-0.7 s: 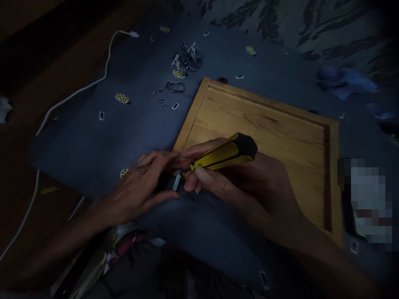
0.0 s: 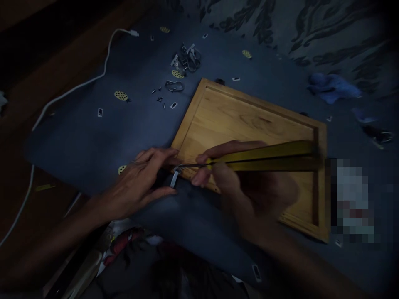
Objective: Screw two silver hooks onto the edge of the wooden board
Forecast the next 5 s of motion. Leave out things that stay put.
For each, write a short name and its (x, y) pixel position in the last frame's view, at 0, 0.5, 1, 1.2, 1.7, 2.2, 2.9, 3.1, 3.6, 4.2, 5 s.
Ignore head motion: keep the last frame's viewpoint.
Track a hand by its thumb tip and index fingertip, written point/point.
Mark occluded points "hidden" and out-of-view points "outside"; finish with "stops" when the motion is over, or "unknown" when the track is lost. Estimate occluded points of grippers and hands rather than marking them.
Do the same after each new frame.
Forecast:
yellow and black screwdriver: (249, 159) (245, 148) (228, 155) (214, 151) (212, 150) (222, 143) (224, 146) (219, 147) (220, 156) (228, 155) (213, 151)
right hand: (199, 160)/(201, 163) (214, 150)/(209, 149) (192, 158)/(194, 159) (182, 162)/(187, 167) (175, 160)/(185, 169) (189, 152)/(194, 142) (192, 157)/(199, 156) (187, 158)/(194, 162) (179, 164)/(192, 165) (195, 162)/(202, 160) (178, 164)/(184, 160)

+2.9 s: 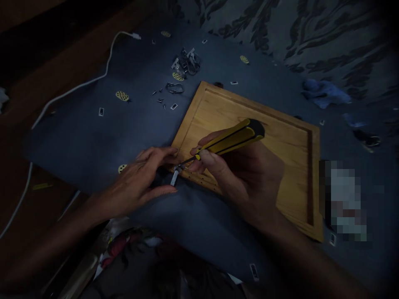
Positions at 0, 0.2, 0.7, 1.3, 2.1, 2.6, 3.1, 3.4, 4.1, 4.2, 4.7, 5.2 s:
yellow and black screwdriver: (223, 145) (219, 146) (220, 154) (227, 154) (213, 150) (200, 146) (270, 147) (240, 165) (222, 159) (221, 159) (205, 141) (259, 152)
right hand: (193, 154)/(199, 154) (187, 156)/(194, 160) (180, 163)/(193, 163) (195, 161)/(202, 158) (179, 162)/(185, 158) (173, 155)/(185, 167) (220, 148)/(225, 149) (206, 165)/(207, 164) (193, 162)/(194, 165) (192, 162)/(194, 166) (179, 157)/(185, 160) (226, 154)/(226, 152)

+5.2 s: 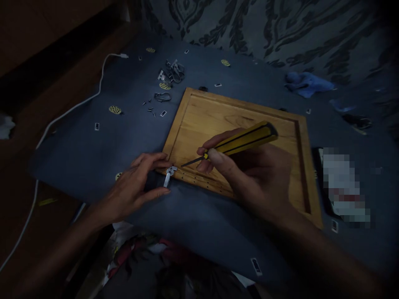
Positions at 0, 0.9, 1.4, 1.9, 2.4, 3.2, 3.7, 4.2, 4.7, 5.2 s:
yellow and black screwdriver: (228, 147) (225, 161) (212, 163) (178, 150) (178, 152) (216, 145) (222, 146) (215, 146) (217, 145) (216, 142)
silver metal hook: (162, 97) (162, 97) (162, 97) (162, 97) (162, 97) (162, 97) (162, 97) (162, 97) (165, 95) (159, 111)
left hand: (172, 191)/(167, 158) (171, 192)/(167, 157) (171, 191)/(168, 157) (172, 189)/(171, 160) (172, 190)/(171, 159) (172, 193)/(167, 158) (170, 192)/(169, 158) (154, 130)/(157, 122) (160, 94)/(161, 99) (157, 103)/(156, 101)
right hand: (201, 152)/(203, 150) (200, 164)/(201, 163) (185, 167)/(185, 168) (155, 163)/(166, 171) (148, 164)/(184, 180) (213, 143)/(207, 146) (215, 145)/(209, 148) (217, 131)/(209, 138) (220, 134)/(208, 142) (210, 136)/(211, 130)

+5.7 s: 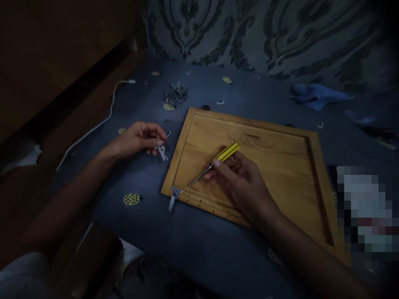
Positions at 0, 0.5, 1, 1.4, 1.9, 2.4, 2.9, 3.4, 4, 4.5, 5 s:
yellow and black screwdriver: (214, 164) (218, 154) (210, 149) stops
silver metal hook: (161, 151) (172, 159) (178, 175) (194, 187) (191, 202) (189, 203) stops
left hand: (170, 149)/(164, 141) (173, 153)/(174, 147) (183, 164)/(181, 158) (183, 166)/(180, 163) (184, 228)/(201, 192) (189, 224)/(202, 190) (187, 215)/(198, 189) (187, 214)/(197, 187) (188, 215)/(197, 187) (189, 214)/(195, 188) (188, 214)/(193, 193)
right hand: (208, 157)/(217, 158) (217, 151)/(228, 150) (175, 186)/(174, 191) (185, 202)/(187, 212) (182, 213)/(187, 231) (180, 212)/(183, 228) (194, 214)/(188, 222) (200, 215)/(194, 207) (201, 214)/(192, 206) stops

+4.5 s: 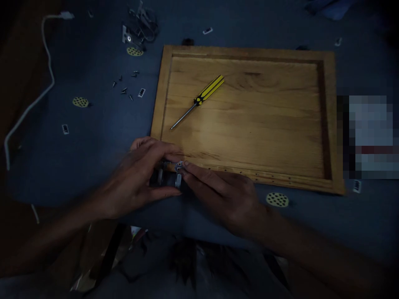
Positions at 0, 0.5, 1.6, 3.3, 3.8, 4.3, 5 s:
left hand: (182, 184)/(183, 154) (180, 185)/(182, 160) (180, 186)/(180, 162) (132, 124)/(131, 112) (123, 90)/(129, 95) (125, 100)/(127, 103) (146, 112)/(135, 112)
right hand: (194, 180)/(183, 177) (194, 181)/(182, 174) (196, 183)/(181, 178) (197, 187)/(178, 179) (198, 184)/(177, 180) (201, 186)/(180, 177) (197, 185)/(181, 178)

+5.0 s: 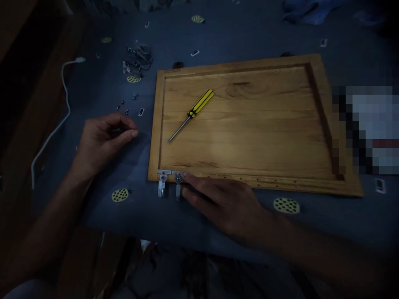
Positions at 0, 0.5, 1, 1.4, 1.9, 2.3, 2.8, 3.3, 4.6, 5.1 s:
small metal screw: (137, 131) (174, 170) (178, 173) (180, 174) (181, 173) (182, 174) hidden hidden hidden hidden
left hand: (145, 130)/(136, 131) (178, 174)/(177, 176) (179, 173)/(179, 177) (183, 174)/(187, 180) (185, 173)/(183, 178) (184, 175)/(184, 179) (180, 184)/(182, 165) (184, 198)/(179, 174) (184, 201)/(179, 176) (182, 197)/(180, 177)
right hand: (196, 195)/(182, 188) (199, 196)/(181, 189) (198, 196)/(182, 190) (196, 193)/(184, 189) (191, 193)/(181, 188) (194, 192)/(180, 188) (193, 194)/(181, 189) (195, 198)/(182, 188) (188, 178)/(176, 176) (198, 166)/(180, 165)

